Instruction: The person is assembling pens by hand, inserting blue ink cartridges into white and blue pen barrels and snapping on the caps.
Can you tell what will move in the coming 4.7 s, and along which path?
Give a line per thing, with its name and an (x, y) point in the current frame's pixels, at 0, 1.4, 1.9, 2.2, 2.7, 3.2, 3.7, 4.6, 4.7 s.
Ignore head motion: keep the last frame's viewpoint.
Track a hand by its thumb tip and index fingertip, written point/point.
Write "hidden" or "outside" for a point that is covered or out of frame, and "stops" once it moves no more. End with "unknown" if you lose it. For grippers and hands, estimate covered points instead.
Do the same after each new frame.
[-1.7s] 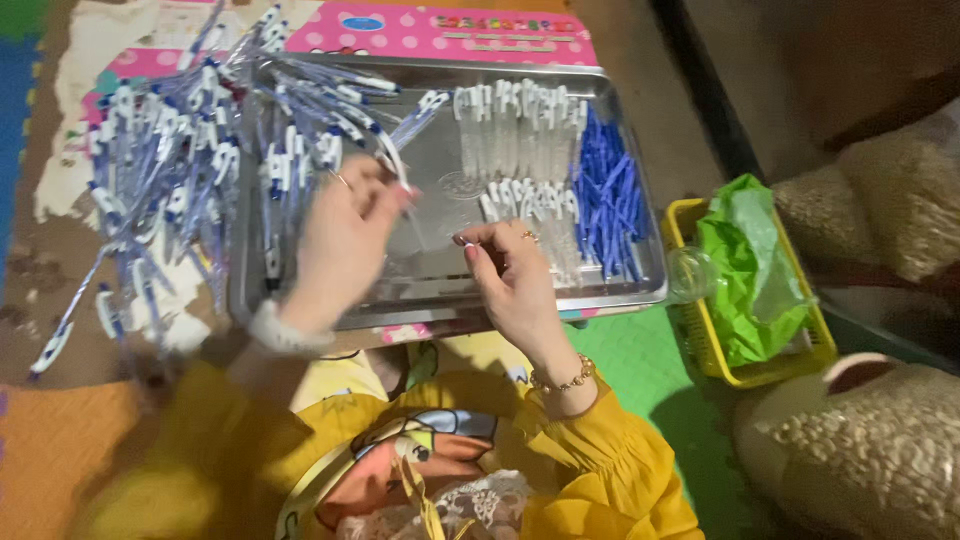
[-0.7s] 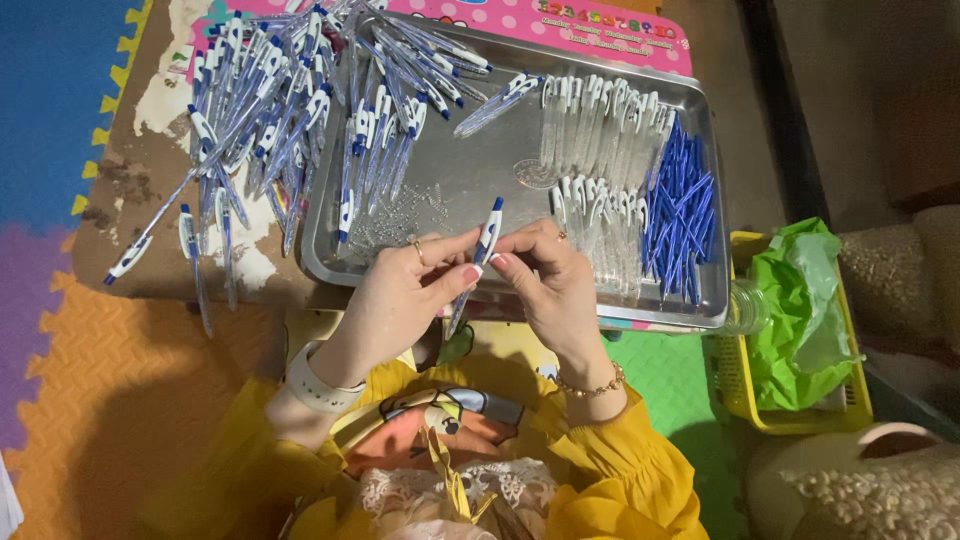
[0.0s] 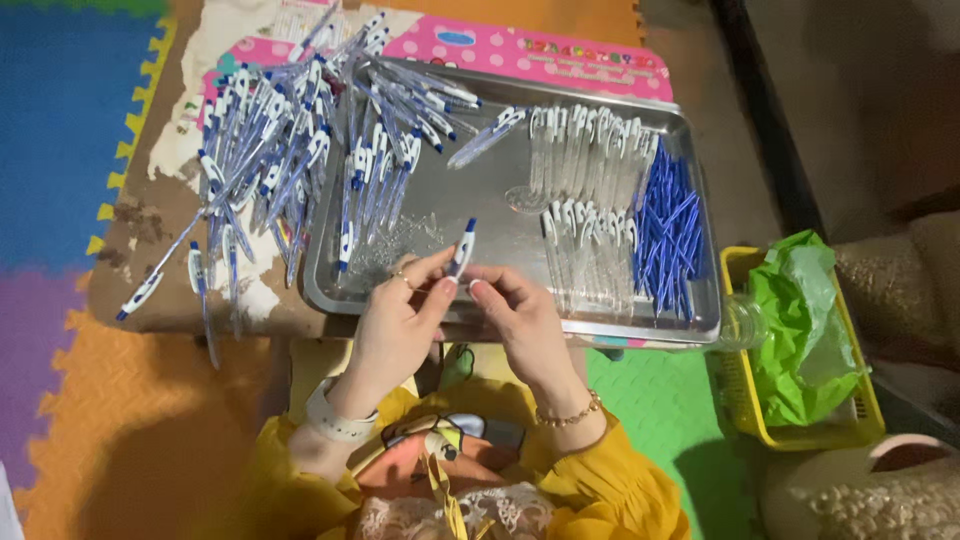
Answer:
clear pen barrel with white clip: (456, 270) (405, 263) (414, 240) (399, 238) (464, 256) (570, 237) (570, 252) hidden hidden
clear pen barrel with white clip: (489, 139) (489, 139) (489, 139) (489, 139) (489, 139) (489, 139) (489, 139) (484, 239) (475, 268)
blue ink cartridge: hidden (494, 241) (482, 249) (511, 259) (668, 269) (697, 219) hidden hidden hidden
thin blue poking stick: hidden hidden hidden hidden hidden hidden hidden (536, 266) (513, 273)
left hand: (450, 285)/(453, 250) (391, 270)/(405, 258) (404, 250)/(408, 228) (396, 216)/(363, 243) (447, 264)/(447, 246) (576, 264)/(563, 228) (513, 188)/(521, 176) (486, 288)/(479, 242) (470, 310)/(466, 270)
right hand: (459, 286)/(454, 274) (520, 226)/(510, 230) (501, 234)/(494, 239) (529, 235)/(512, 237) (663, 248)/(650, 238) (690, 206)/(696, 221) (583, 255)/(582, 236) (542, 276)/(536, 262) (517, 280)/(515, 264)

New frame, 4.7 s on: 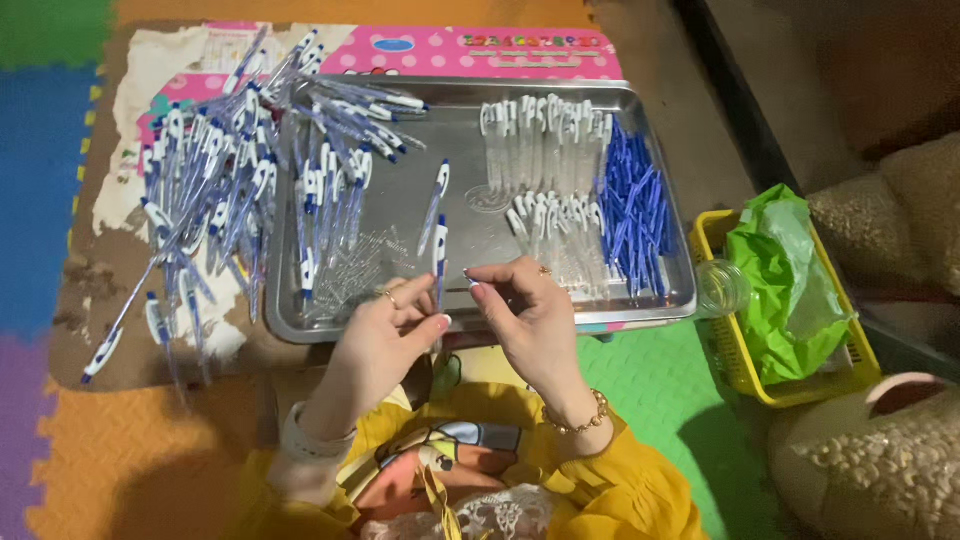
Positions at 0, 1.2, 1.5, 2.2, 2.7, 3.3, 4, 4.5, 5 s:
clear pen barrel with white clip: (439, 278) (438, 300) (432, 311) (438, 321) (450, 342) (428, 340) (398, 253) (294, 259) (342, 251)
blue ink cartridge: hidden hidden hidden hidden hidden (463, 280) (450, 265) (447, 255) (525, 257)
thin blue poking stick: (473, 280) hidden hidden (451, 315) (495, 277) (516, 252) (479, 270) (504, 258) (566, 251)
left hand: (438, 322)/(430, 281) (424, 343)/(431, 294) (423, 352)/(425, 307) (442, 361)/(435, 324) (451, 374)/(454, 340) (400, 362)/(426, 345) (398, 260)/(339, 274) (277, 285)/(287, 287) (338, 275)/(334, 259)
right hand: (477, 287)/(473, 271) (451, 305)/(449, 299) (449, 313)/(446, 311) (453, 322)/(448, 310) (461, 270)/(443, 278) (502, 237)/(472, 248) (437, 260)/(422, 254) (466, 250)/(461, 254) (528, 253)/(530, 251)

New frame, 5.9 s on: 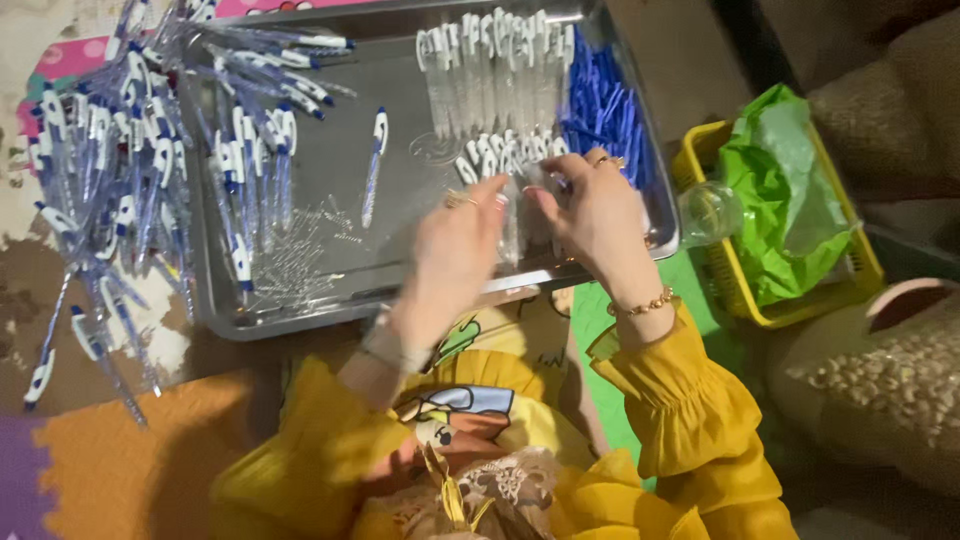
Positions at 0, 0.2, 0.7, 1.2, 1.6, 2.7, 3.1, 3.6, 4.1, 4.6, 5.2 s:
clear pen barrel with white clip: (507, 202) (480, 209) hidden hidden hidden hidden hidden hidden hidden hidden hidden
clear pen barrel with white clip: (374, 166) (378, 143) (377, 192) (385, 244) (391, 251) (366, 272) (308, 262) (229, 268) (297, 238) (243, 252) (471, 185)
blue ink cartridge: hidden hidden hidden hidden hidden (389, 244) (385, 264) (358, 237) (360, 250) (553, 208) (600, 133)
thin blue poking stick: hidden hidden (407, 213) hidden hidden hidden (422, 227) (415, 228) (420, 242) hidden hidden
left hand: (500, 214)/(514, 181) (391, 175)/(372, 136) (356, 243)/(357, 188) (358, 282)/(361, 241) (357, 291)/(367, 249) (327, 307)/(350, 277) (299, 269)/(242, 299) (219, 275)/(190, 309) (288, 265)/(285, 255) (238, 236)/(194, 275) (465, 234)/(481, 183)
right hand: (535, 195)/(546, 169) (536, 176)/(542, 149) (409, 219)/(411, 207) (391, 247)/(390, 237) (394, 252)/(394, 243) (414, 202)/(387, 194) (384, 232)/(358, 235) (368, 232)/(371, 233) (385, 238)/(388, 230) (568, 168)/(545, 159) (582, 150)/(572, 132)

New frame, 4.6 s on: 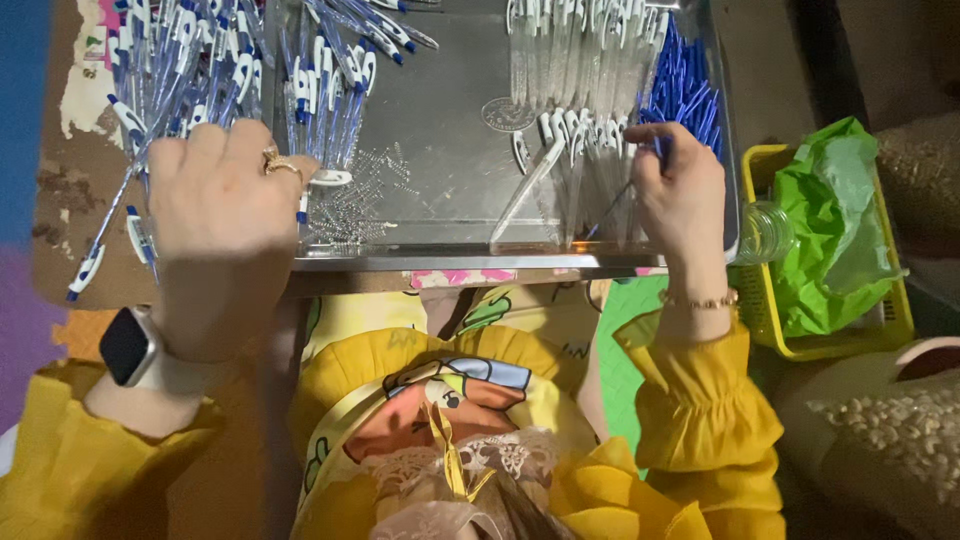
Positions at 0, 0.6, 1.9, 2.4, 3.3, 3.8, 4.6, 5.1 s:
clear pen barrel with white clip: (312, 179) (549, 153) hidden hidden hidden hidden hidden hidden
clear pen barrel with white clip: hidden hidden hidden (331, 74) (423, 240) (432, 244) stops
blue ink cartridge: (624, 192) (684, 126) hidden hidden hidden hidden hidden hidden
left hand: (318, 158)/(269, 189) (538, 200)/(564, 152) (533, 167)/(534, 123) (366, 72)/(349, 59) (386, 255)/(393, 225) (415, 283)/(428, 254) (418, 283)/(418, 254) (426, 282)/(422, 252)
right hand: (650, 154)/(626, 141) (662, 140)/(654, 121) (593, 184)/(606, 156) (559, 225)/(552, 202) (469, 230)/(455, 199) (466, 255)/(462, 229) (449, 261)/(445, 250) (446, 255)/(437, 243)

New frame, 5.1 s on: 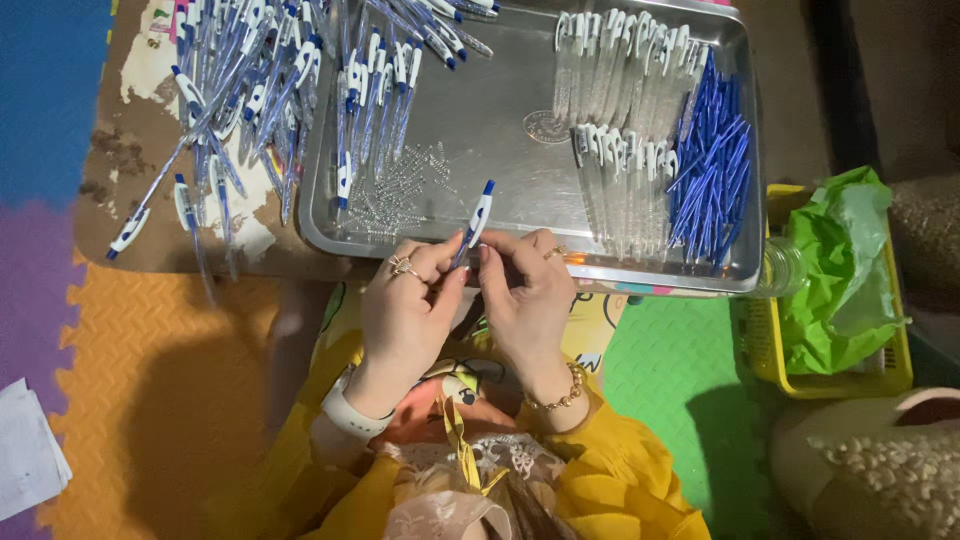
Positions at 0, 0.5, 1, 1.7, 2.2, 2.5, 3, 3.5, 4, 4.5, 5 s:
clear pen barrel with white clip: (471, 237) (459, 244) (457, 241) (454, 244) (451, 251) (451, 238) (444, 243) (434, 236) stops
left hand: (461, 273)/(461, 243) (450, 277)/(449, 248) (447, 274)/(446, 249) (448, 279)/(445, 250) (442, 286)/(441, 256) (452, 278)/(444, 247) (436, 278)/(435, 243) (433, 268)/(431, 231) (436, 263)/(432, 224) (435, 269)/(431, 232) (426, 266)/(423, 225)
right hand: (487, 247)/(480, 236) (475, 253)/(471, 243) (471, 253)/(467, 244) (468, 258)/(464, 248) (469, 262)/(466, 253) (468, 250)/(463, 240) (472, 260)/(463, 245) (461, 249)/(458, 232) (460, 242)/(454, 232) (453, 245)/(446, 234) (454, 244)/(445, 233)

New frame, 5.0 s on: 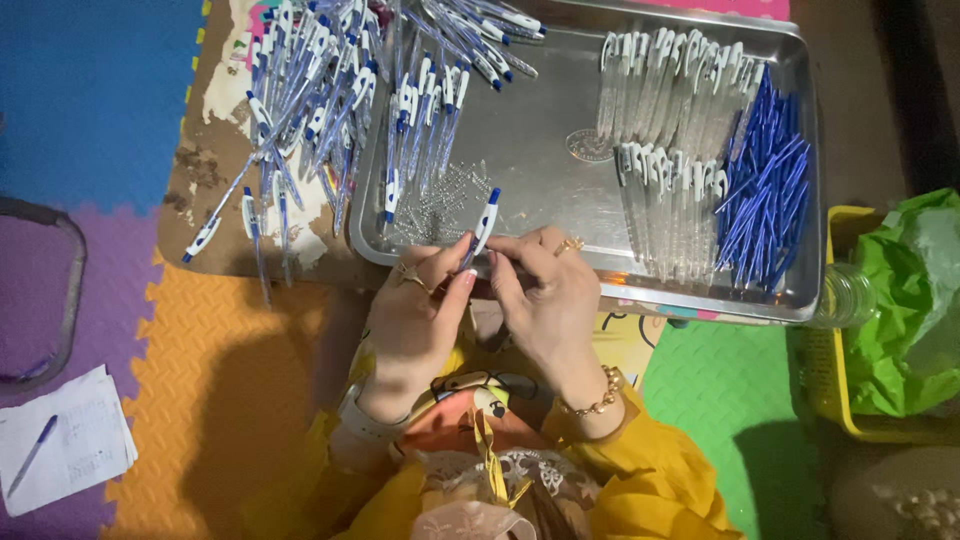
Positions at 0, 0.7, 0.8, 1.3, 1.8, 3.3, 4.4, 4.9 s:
clear pen barrel with white clip: (477, 245) (469, 226) (471, 232) (484, 236) (446, 228) (445, 140) (486, 182) (440, 196)
blue ink cartridge: hidden hidden hidden (531, 207) (542, 189) (572, 182) (562, 179) (557, 181)
thin blue poking stick: hidden (536, 242) (548, 215) (562, 204) (575, 194) (596, 199) (585, 190) (575, 196)
left hand: (468, 276)/(467, 237) (460, 259)/(454, 221) (459, 264)/(463, 221) (459, 260)/(481, 234) (428, 235)/(445, 224) (430, 137)/(446, 132) (460, 180)/(485, 170) (432, 188)/(424, 190)
right hand: (496, 256)/(488, 245) (505, 238)/(500, 227) (519, 215)/(511, 197) (567, 169)/(535, 177) (534, 180)/(524, 187) (564, 178)/(547, 178) (548, 170)/(535, 176) (533, 178)/(527, 185)

